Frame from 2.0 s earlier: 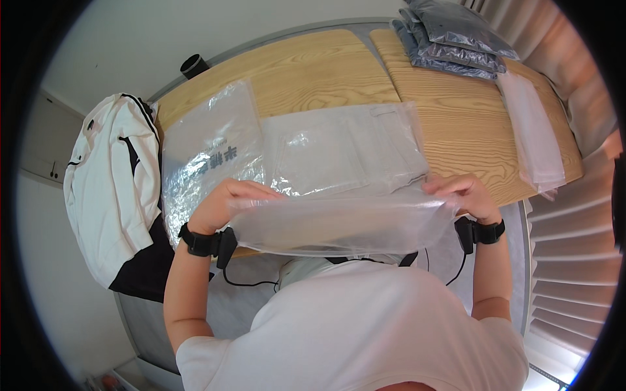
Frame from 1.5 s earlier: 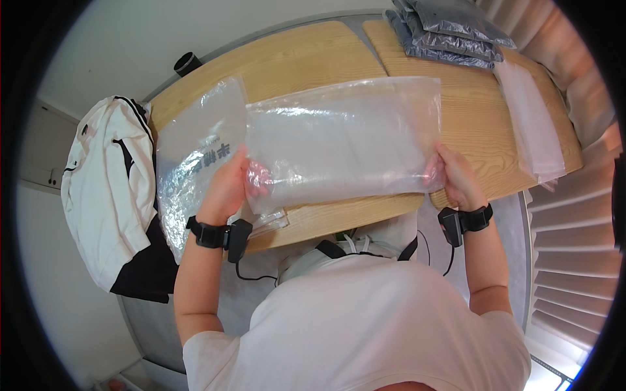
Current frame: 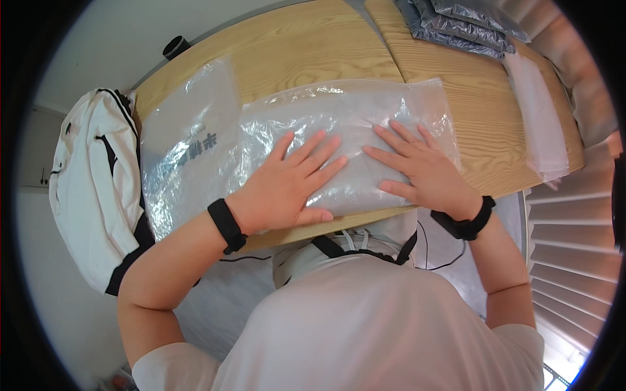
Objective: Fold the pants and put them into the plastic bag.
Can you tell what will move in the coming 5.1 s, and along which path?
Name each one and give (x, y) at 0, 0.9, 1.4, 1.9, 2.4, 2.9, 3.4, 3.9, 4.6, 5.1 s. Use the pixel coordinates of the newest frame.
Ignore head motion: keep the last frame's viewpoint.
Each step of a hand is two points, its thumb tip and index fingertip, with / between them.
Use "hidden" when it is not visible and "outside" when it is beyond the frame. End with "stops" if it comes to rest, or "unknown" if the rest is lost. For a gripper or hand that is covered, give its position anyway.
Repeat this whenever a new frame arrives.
left hand: (331, 215)/(343, 158) (328, 211)/(343, 162) (320, 207)/(339, 164) (316, 202)/(334, 160) (293, 185)/(305, 146) (243, 100)/(246, 106) (260, 96)/(259, 103) (257, 96)/(257, 102) (260, 89)/(262, 97) (244, 87)/(248, 97)
right hand: (383, 186)/(370, 150) (383, 186)/(368, 148) (377, 190)/(356, 157) (387, 187)/(366, 152) (416, 180)/(399, 141) (299, 89)/(305, 88) (260, 93)/(263, 96) (263, 96)/(265, 93) (266, 89)/(267, 88) (345, 76)/(347, 74)

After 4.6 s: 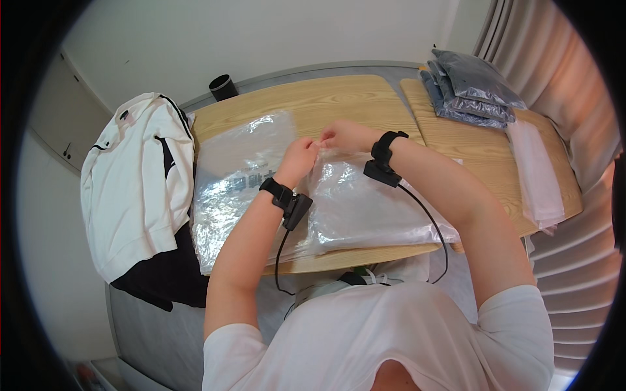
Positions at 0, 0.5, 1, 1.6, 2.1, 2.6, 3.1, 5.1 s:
clear plastic bag with folded light gray pants: (379, 200) (377, 197) (380, 199) (379, 199) (385, 185) (370, 136) (384, 130) (382, 212)
left hand: (316, 145)/(316, 152) (303, 140)/(304, 149) (294, 148)/(296, 151) (330, 253)/(343, 221) (319, 205)/(332, 186) (305, 126)/(308, 115) (319, 142)/(312, 132) (363, 239)/(373, 212)
right hand: (324, 146)/(323, 146) (383, 145)/(384, 144) (449, 153)/(446, 144) (436, 244)/(435, 221) (455, 219)/(459, 188) (436, 144)/(437, 142) (453, 155)/(450, 144) (420, 245)/(408, 217)

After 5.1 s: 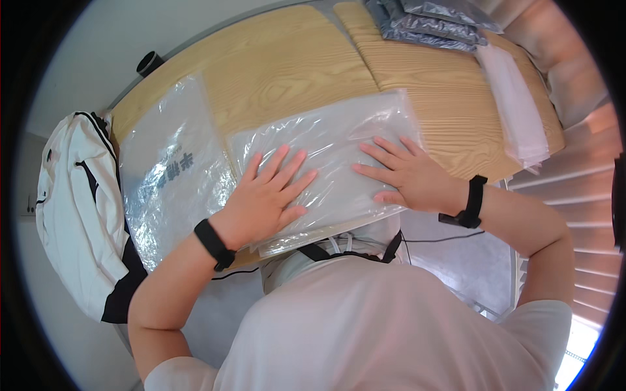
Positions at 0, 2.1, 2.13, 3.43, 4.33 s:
clear plastic bag with folded light gray pants: (328, 166) (333, 159) (333, 156) (280, 29) (307, 18)
clear plastic bag with printed characters: (174, 171) (174, 171) (174, 171) (174, 171) (218, 149)
left hand: (303, 211)/(311, 174) (254, 231)/(240, 208) (249, 230)/(233, 208) (239, 231)/(227, 214) (236, 242)/(227, 226)
right hand: (379, 206)/(358, 174) (371, 161)/(357, 153) (372, 155)/(358, 148) (297, 51)/(292, 52) (268, 144)/(269, 143)

